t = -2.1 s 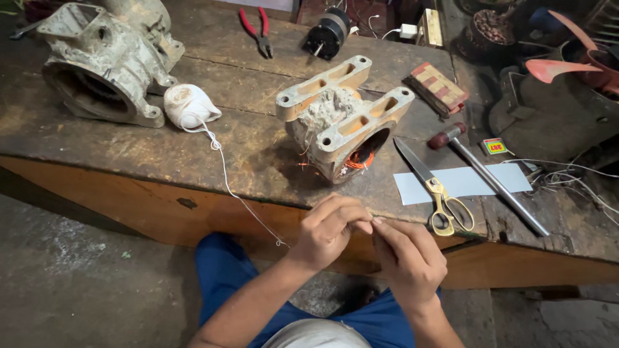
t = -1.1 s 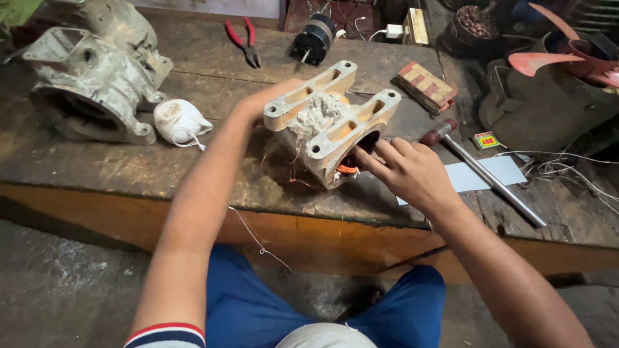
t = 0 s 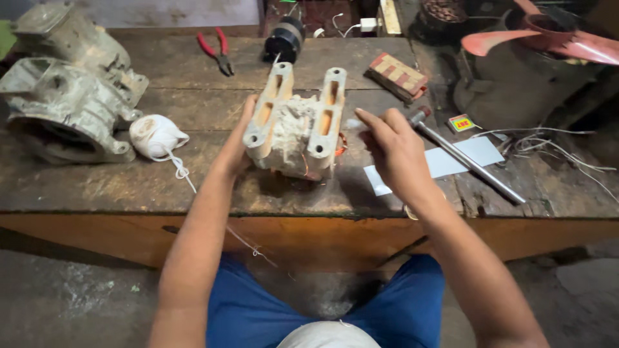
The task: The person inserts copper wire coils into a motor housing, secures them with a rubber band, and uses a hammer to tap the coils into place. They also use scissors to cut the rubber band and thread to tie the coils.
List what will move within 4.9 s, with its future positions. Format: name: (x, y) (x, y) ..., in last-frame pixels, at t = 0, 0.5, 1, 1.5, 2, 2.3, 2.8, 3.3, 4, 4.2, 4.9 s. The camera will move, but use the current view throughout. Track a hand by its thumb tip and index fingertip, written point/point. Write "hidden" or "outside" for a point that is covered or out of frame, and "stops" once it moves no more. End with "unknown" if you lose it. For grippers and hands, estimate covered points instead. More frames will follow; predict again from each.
motor housing with copper coils and slotted feet: (297, 124) (297, 124) (293, 124) (302, 128) (301, 128) (300, 121) (300, 122) (290, 107) (289, 129) (289, 129) (289, 123)
left hand: (261, 100)/(275, 98) (257, 97)/(277, 94) (255, 96)/(282, 98) (261, 101)/(282, 102) (252, 105)/(279, 103) (238, 108)/(263, 116) (243, 127)/(250, 111) (266, 68)/(274, 67) (216, 218)/(147, 211) (280, 194)/(276, 181) (285, 173)/(279, 166)
right hand: (365, 135)/(358, 112) (346, 138)/(342, 125) (337, 139)/(329, 128) (334, 142)/(323, 126) (327, 143)/(325, 130) (328, 129)/(327, 117) (331, 137)/(322, 119) (317, 140)/(321, 135) (337, 171)/(344, 161) (304, 192)/(299, 167) (301, 174)/(306, 166)

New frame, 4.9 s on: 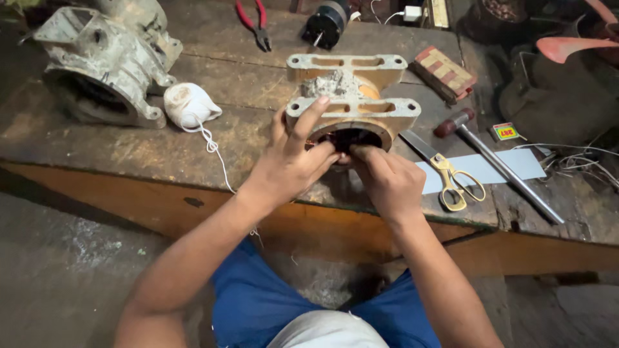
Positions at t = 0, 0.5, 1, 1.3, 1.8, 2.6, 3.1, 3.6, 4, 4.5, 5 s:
motor housing with copper coils and slotted feet: (350, 106) (349, 106) (351, 106) (348, 107) (349, 111) (350, 112) (352, 115) (369, 118) (365, 126) (360, 122) (364, 119)
left hand: (334, 158)/(331, 149) (331, 158)/(328, 155) (334, 168)/(331, 154) (248, 131)/(239, 117) (339, 167)/(340, 152) (272, 95)/(257, 48) (315, 78)/(308, 84) (386, 236)/(377, 164) (344, 209)/(351, 197) (334, 179)/(342, 166) (333, 179)/(332, 168)
right hand: (350, 161)/(357, 153) (348, 166)/(348, 153) (352, 172)/(354, 152) (386, 185)/(388, 170) (361, 182)/(362, 155) (395, 178)/(397, 168) (402, 174)/(404, 162) (396, 206)/(407, 149) (445, 156)/(441, 130) (361, 187)/(355, 158) (363, 176)/(362, 165)

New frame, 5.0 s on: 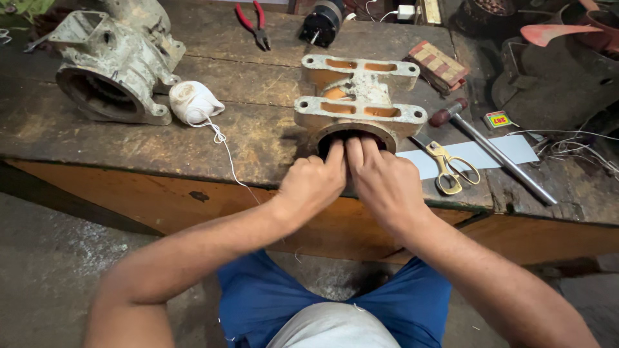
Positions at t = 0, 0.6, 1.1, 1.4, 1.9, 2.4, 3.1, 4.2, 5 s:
red-tipped mallet with steel handle: (490, 149) (490, 149) (490, 149) (490, 149) (490, 149) (481, 136) (433, 205) (405, 185) (399, 179)
left hand: (331, 167)/(330, 156) (319, 176)/(338, 157) (343, 165)/(336, 148) (339, 152)/(328, 149) (322, 155)/(308, 123) (362, 160)/(329, 88) (348, 158)/(310, 98) (350, 159)/(321, 100) (354, 163)/(313, 99)
right hand: (360, 161)/(358, 151) (364, 185)/(352, 166) (369, 174)/(363, 157) (368, 175)/(363, 158) (451, 140)/(452, 137) (487, 133)/(493, 134) (432, 214)/(419, 193) (413, 209)/(394, 172) (398, 206)/(398, 173)

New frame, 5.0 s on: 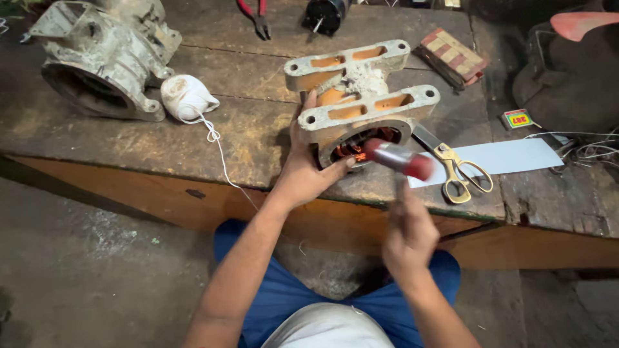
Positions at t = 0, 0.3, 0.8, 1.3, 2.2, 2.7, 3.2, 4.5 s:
motor housing with copper coils and slotted feet: (360, 104) (359, 104) (359, 102) (347, 99) (376, 91) (362, 113) (339, 109) (340, 108)
red-tipped mallet with steel handle: (400, 184) (390, 179) (383, 183) (433, 224) (448, 219) (415, 211) (396, 190) (381, 171)
left hand: (352, 163)/(307, 95) (350, 164)/(301, 98) (351, 161)/(298, 94) (316, 135)/(282, 76) (351, 106)/(351, 94) (317, 156)/(306, 107) (255, 87)/(306, 74) (257, 94)/(294, 76)
right hand: (399, 211)/(398, 178) (388, 211)/(387, 179) (396, 211)/(392, 179) (445, 243)/(445, 225) (437, 248)/(450, 216) (415, 238)/(422, 207) (404, 222)/(398, 185) (373, 203)/(382, 176)

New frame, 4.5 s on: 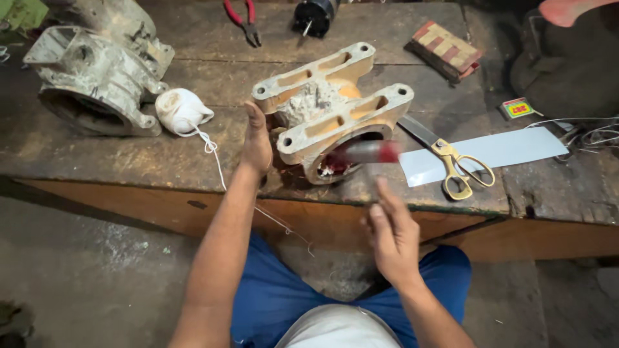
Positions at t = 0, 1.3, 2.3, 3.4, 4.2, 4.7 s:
motor housing with copper coils and slotted feet: (331, 114) (333, 115) (335, 126) (323, 121) (343, 119) (339, 119)
red-tipped mallet with steel handle: (372, 179) (390, 206) (480, 228) (479, 135) (473, 158) (473, 158)
left hand: (245, 106)/(284, 83) (247, 110)/(280, 89) (371, 221)/(323, 175) (347, 155)/(304, 121) (336, 167)/(333, 153) (331, 161)/(321, 162)
right hand: (370, 209)/(378, 180) (395, 224)/(378, 197) (460, 261)/(491, 236) (470, 143)/(466, 112) (371, 183)/(361, 170) (364, 176)/(359, 162)

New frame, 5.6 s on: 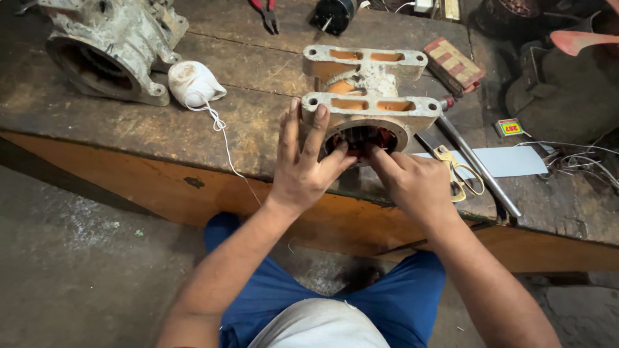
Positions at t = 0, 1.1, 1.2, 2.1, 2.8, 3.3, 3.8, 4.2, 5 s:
white thread trailing from a ball: (234, 171) (274, 197) (257, 198) (281, 202) (271, 198) (262, 202) (265, 192) (263, 194) (264, 189)
left hand: (354, 156)/(343, 142) (265, 203)/(258, 196) (215, 189)/(206, 183) (336, 234)/(332, 230) (353, 182)/(354, 157) (342, 184)/(346, 158) (337, 170)/(342, 153) (348, 174)/(343, 166) (362, 180)/(365, 170)
right hand: (377, 162)/(373, 150) (341, 253)/(329, 256) (377, 263)/(369, 266) (392, 263)/(395, 263) (394, 181)/(403, 169) (363, 145)/(372, 143) (358, 143)/(365, 150) (367, 167)/(365, 152) (338, 244)/(335, 234)

